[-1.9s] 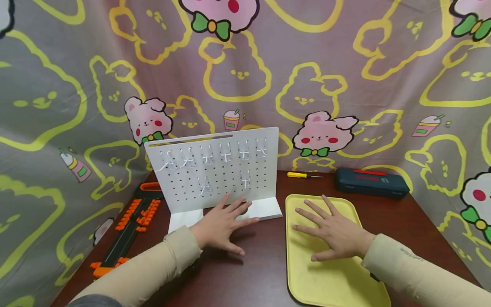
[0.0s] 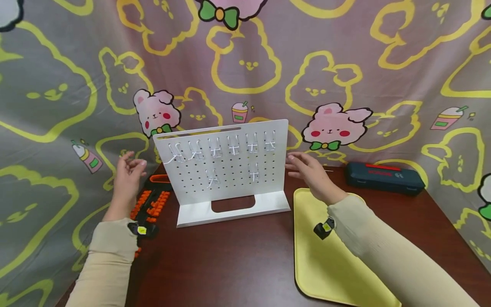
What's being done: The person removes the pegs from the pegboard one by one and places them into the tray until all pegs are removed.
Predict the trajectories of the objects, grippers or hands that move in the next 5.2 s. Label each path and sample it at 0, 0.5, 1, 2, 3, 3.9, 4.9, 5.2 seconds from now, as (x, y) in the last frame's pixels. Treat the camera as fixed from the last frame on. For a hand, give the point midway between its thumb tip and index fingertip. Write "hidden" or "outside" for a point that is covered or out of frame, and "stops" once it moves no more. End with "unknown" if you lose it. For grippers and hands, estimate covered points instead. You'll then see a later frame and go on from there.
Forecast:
white pegboard hook: (269, 143) (269, 143) (269, 143) (269, 142) (269, 141) (303, 169) (310, 195) (309, 196)
left hand: (138, 156) (169, 175) stops
right hand: (288, 156) (280, 153) (279, 149) (272, 144) (269, 147) (303, 180) (311, 204) (309, 204)

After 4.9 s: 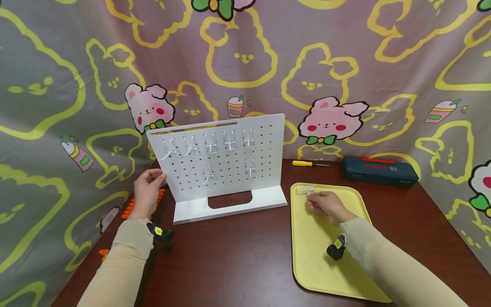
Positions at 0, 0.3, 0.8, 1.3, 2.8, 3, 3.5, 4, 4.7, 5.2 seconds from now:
white pegboard hook: (249, 141) (249, 141) (249, 141) (249, 141) (248, 140) (248, 140) (248, 140) (256, 145) (302, 162) (325, 180)
right hand: (307, 199) (306, 199) (306, 196) (283, 171) (247, 145) (246, 145) (246, 146) (257, 154) (303, 174) (324, 191)

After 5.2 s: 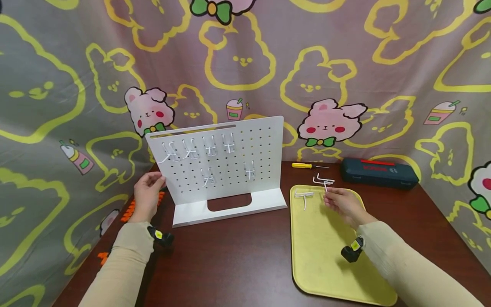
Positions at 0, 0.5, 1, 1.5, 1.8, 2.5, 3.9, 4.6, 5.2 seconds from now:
white pegboard hook: (324, 182) (325, 193) (324, 193) (318, 195) (323, 197) stops
right hand: (324, 193) (327, 204) (327, 206) (324, 198) (311, 183) (257, 163) (225, 151) (223, 151) (232, 158)

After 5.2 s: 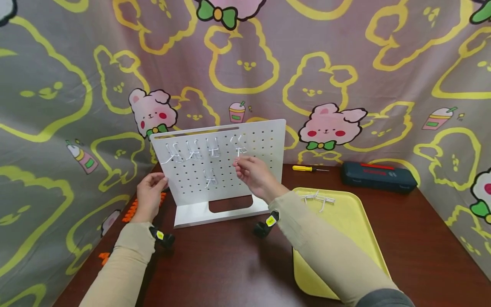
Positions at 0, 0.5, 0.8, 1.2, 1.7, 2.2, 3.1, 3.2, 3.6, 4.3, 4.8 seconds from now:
white pegboard hook: (238, 148) (278, 155) (304, 166) (338, 173) (350, 189) (348, 196) (345, 197) (345, 197) (344, 198) stops
right hand: (235, 160) (278, 168) (304, 176) (336, 184) (347, 199) (345, 206) (343, 206) (343, 206) (342, 206) (332, 184) (277, 159)

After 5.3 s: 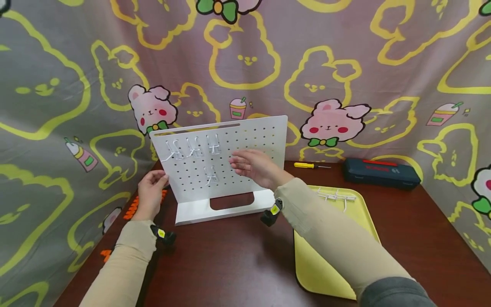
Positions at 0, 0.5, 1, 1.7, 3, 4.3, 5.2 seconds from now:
white pegboard hook: (214, 146) (214, 146) (213, 146) (211, 146) (299, 177) (307, 203) (305, 206)
right hand: (234, 153) (217, 152) (213, 150) (207, 152) (299, 188) (308, 215) (305, 215)

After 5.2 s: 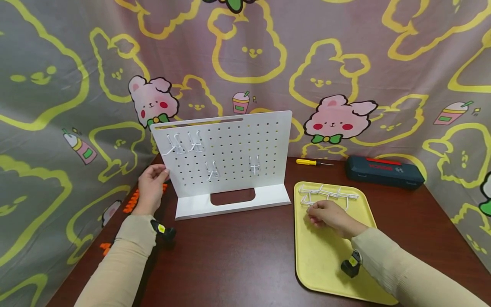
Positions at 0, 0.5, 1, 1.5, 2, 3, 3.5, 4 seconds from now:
white pegboard hook: (196, 143) (196, 143) (196, 143) (196, 143) (195, 143) (208, 147) (242, 156) (288, 161)
right hand: (307, 213) (277, 182) (228, 162) (195, 151) (188, 150) (208, 159) (243, 170) (289, 174)

